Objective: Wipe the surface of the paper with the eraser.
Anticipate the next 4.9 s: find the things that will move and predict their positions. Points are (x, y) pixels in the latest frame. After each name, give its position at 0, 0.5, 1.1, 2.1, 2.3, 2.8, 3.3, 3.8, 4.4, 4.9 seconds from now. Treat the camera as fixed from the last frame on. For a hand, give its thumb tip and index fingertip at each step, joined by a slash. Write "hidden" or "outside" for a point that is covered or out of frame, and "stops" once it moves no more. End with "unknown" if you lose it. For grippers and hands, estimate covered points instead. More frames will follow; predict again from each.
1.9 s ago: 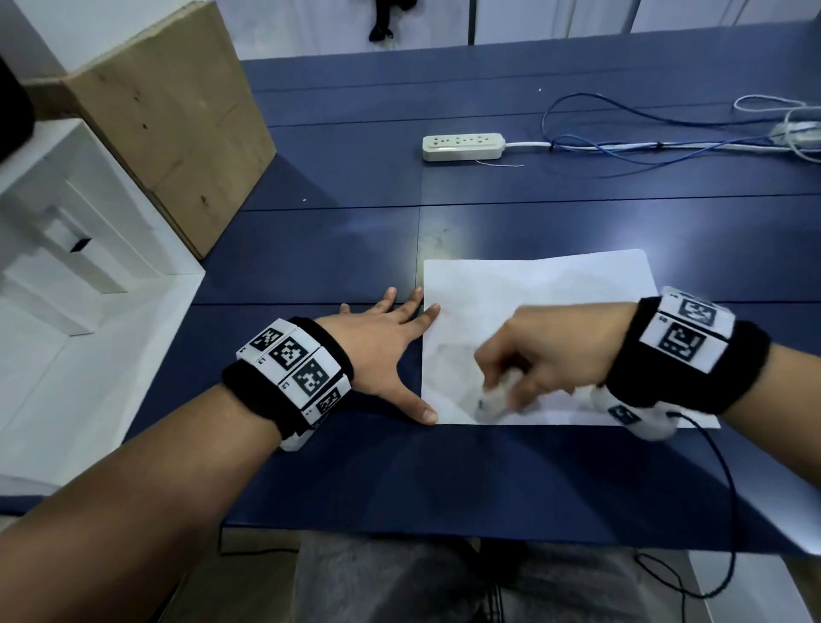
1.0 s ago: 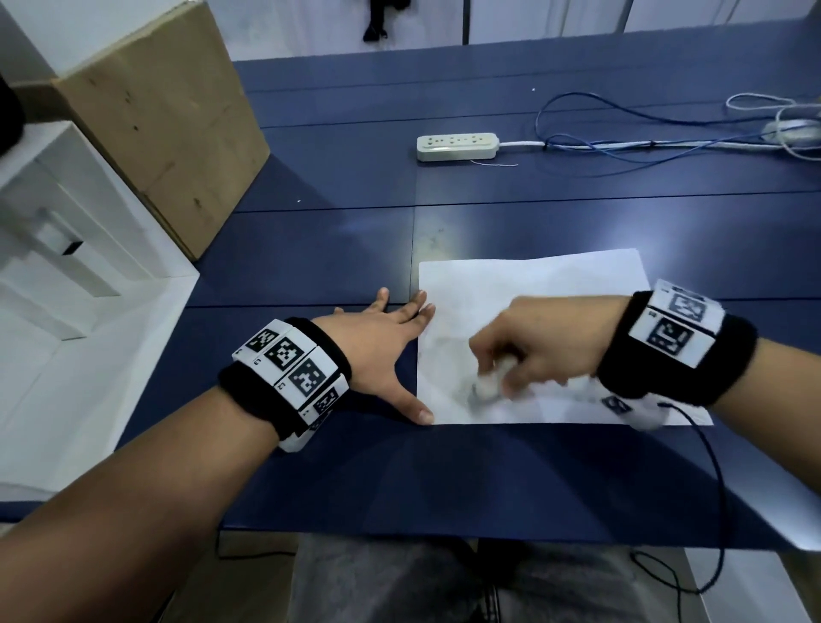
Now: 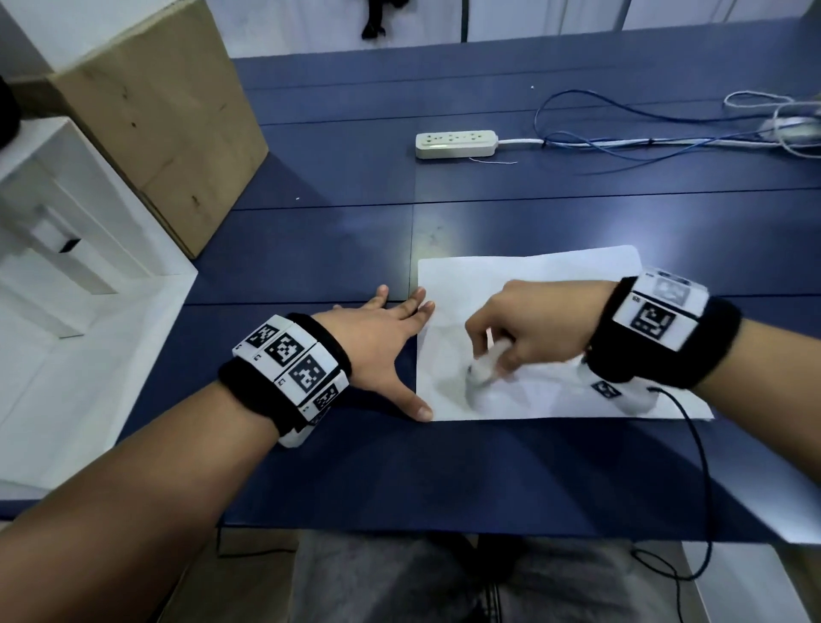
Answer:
white eraser: (488, 364) (487, 324) (492, 323) (502, 389) (497, 315) (498, 337) (500, 374) (503, 384) (498, 348) (505, 329)
left hand: (430, 423)/(429, 306) (430, 423)/(438, 312) (429, 424)/(438, 318) (427, 424)/(440, 317) (428, 424)/(439, 318) (428, 422)/(436, 316) (428, 422)/(440, 317) (443, 397)/(441, 317) (438, 395)/(436, 319) (452, 409)/(441, 323)
right hand: (488, 372)/(485, 359) (483, 331)/(484, 318) (492, 333)/(492, 322) (509, 396)/(502, 384) (495, 323)/(496, 313) (500, 347)/(496, 334) (508, 385)/(499, 371) (507, 396)/(499, 382) (501, 361)/(497, 346) (502, 340)/(502, 326)

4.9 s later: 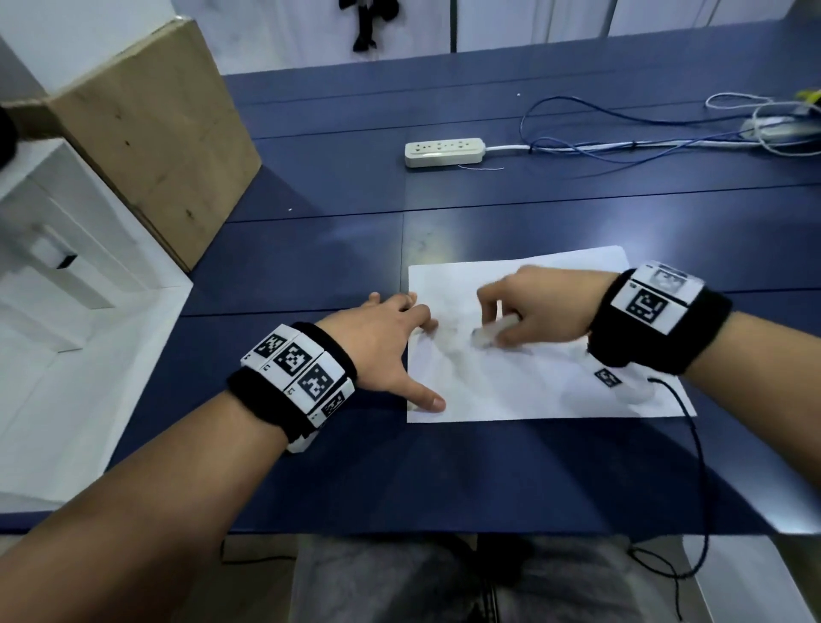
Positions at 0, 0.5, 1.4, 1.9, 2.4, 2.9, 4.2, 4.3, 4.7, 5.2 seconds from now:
white eraser: (493, 331) (491, 317) (484, 334) (501, 399) (506, 389) (501, 369) (510, 373) (503, 325) (509, 343) (517, 368)
right hand: (490, 342)/(490, 328) (490, 323)/(491, 312) (487, 345)/(482, 331) (508, 407)/(499, 392) (509, 405)/(508, 388) (498, 377)/(498, 360) (500, 381)/(500, 366) (493, 335)/(501, 324) (507, 355)/(507, 339) (516, 377)/(520, 357)

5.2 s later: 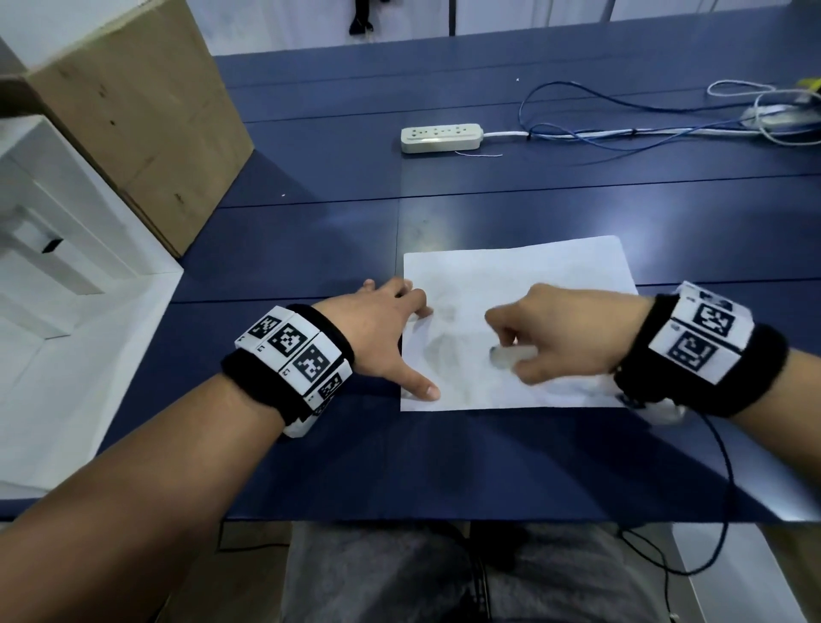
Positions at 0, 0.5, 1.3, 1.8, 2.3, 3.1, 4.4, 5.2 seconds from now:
white eraser: (512, 356) (510, 395) (512, 359) (512, 348) (519, 369) (523, 368) (534, 382) (531, 337)
left hand: (434, 399)/(425, 314) (435, 400)/(426, 315) (434, 401)/(426, 314) (440, 398)/(426, 317) (459, 402)/(427, 316) stops
right hand: (510, 366)/(515, 346) (513, 405)/(509, 383) (518, 370)/(511, 357) (509, 363)/(514, 347) (522, 383)/(520, 368) (526, 380)/(523, 363) (537, 396)/(536, 381) (529, 347)/(535, 334)

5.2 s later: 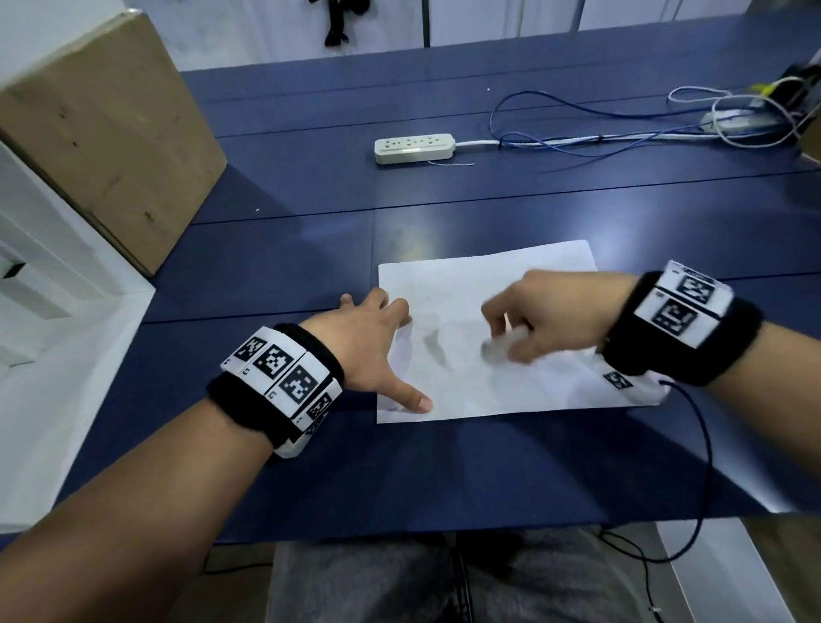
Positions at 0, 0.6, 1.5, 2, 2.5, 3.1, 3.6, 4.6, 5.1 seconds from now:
white eraser: (503, 344) (512, 375) (504, 352) (499, 306) (502, 308) (503, 386) (510, 364) (520, 371) (542, 257)
left hand: (431, 412)/(403, 326) (430, 413)/(404, 326) (431, 413)/(403, 326) (431, 413)/(403, 326) (431, 413)/(403, 326) (429, 412)/(402, 326) (430, 411)/(406, 323) (434, 396)/(411, 321) (460, 291)/(465, 261)
right hand: (501, 355)/(507, 341) (511, 387)/(513, 370) (500, 360)/(503, 346) (489, 321)/(500, 307) (496, 319)/(502, 308) (506, 400)/(502, 382) (509, 369)/(505, 356) (526, 381)/(513, 366) (544, 268)/(544, 257)

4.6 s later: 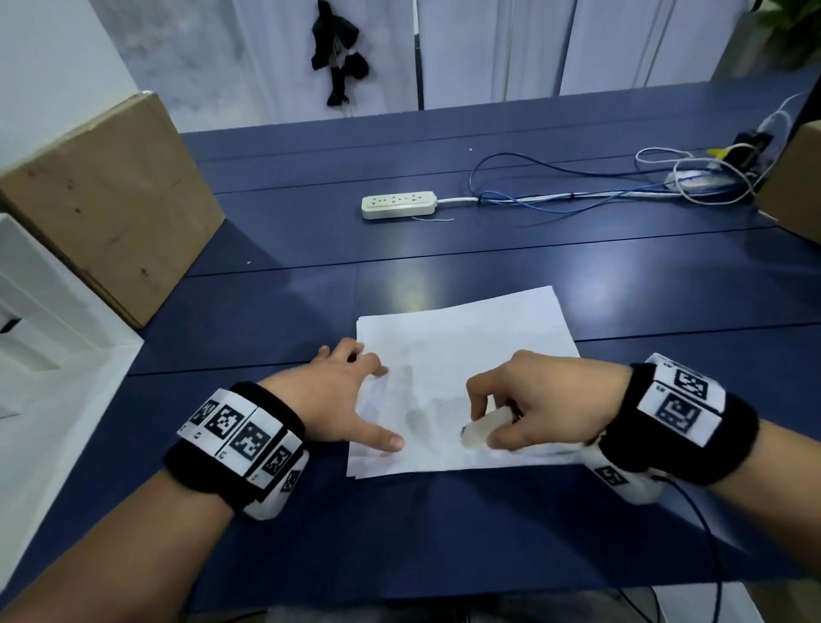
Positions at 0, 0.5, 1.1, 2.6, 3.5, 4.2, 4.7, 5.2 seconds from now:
white eraser: (485, 428) (508, 314) (488, 358) (482, 314) (483, 346) (486, 312) (487, 310) (493, 331)
left hand: (401, 453)/(386, 374) (432, 346)/(438, 316) (434, 390)/(430, 321) (433, 394)/(435, 330) (432, 395)/(434, 329) (431, 395)/(437, 329) (433, 396)/(437, 328) (447, 379)/(429, 335)
right hand: (490, 438)/(478, 423) (510, 325)/(510, 314) (480, 370)/(489, 355) (482, 324)/(481, 312) (485, 356)/(481, 343) (484, 322)/(489, 312) (488, 319)/(489, 307) (492, 343)/(490, 331)

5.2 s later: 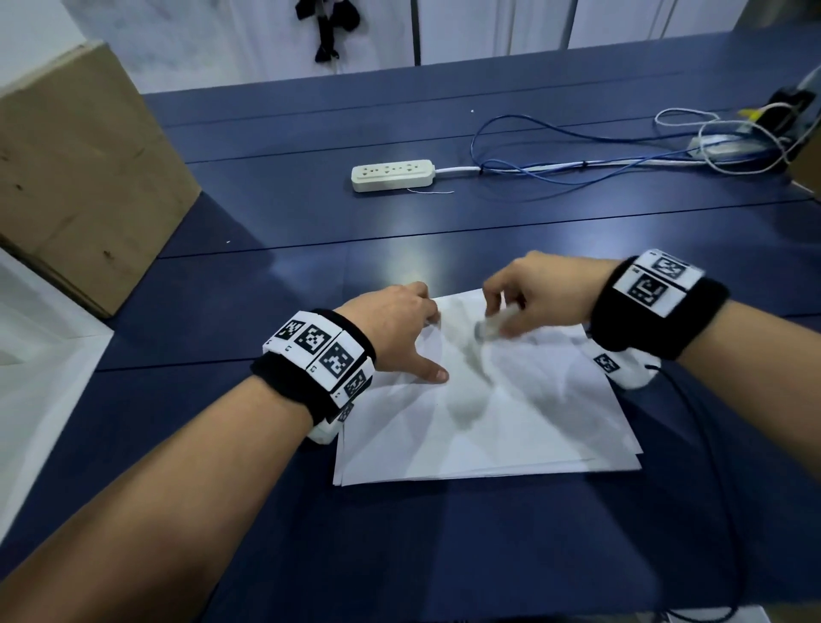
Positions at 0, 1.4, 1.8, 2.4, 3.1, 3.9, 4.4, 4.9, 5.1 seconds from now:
white eraser: (496, 322) (508, 342) (503, 317) (517, 354) (511, 293) (505, 307) (509, 289) (513, 293) (529, 352)
left hand: (445, 375)/(426, 325) (459, 375)/(454, 318) (457, 375)/(450, 318) (455, 375)/(448, 318) (457, 374)/(447, 319) (467, 376)/(441, 332) (460, 386)/(441, 328) (456, 389)/(444, 324) (454, 389)/(441, 330)
right hand: (496, 336)/(494, 322) (508, 352)/(506, 335) (506, 328)/(502, 313) (523, 373)/(521, 354) (513, 300)/(514, 290) (508, 317)/(507, 304) (510, 302)/(512, 291) (518, 305)/(521, 291) (539, 368)/(535, 351)

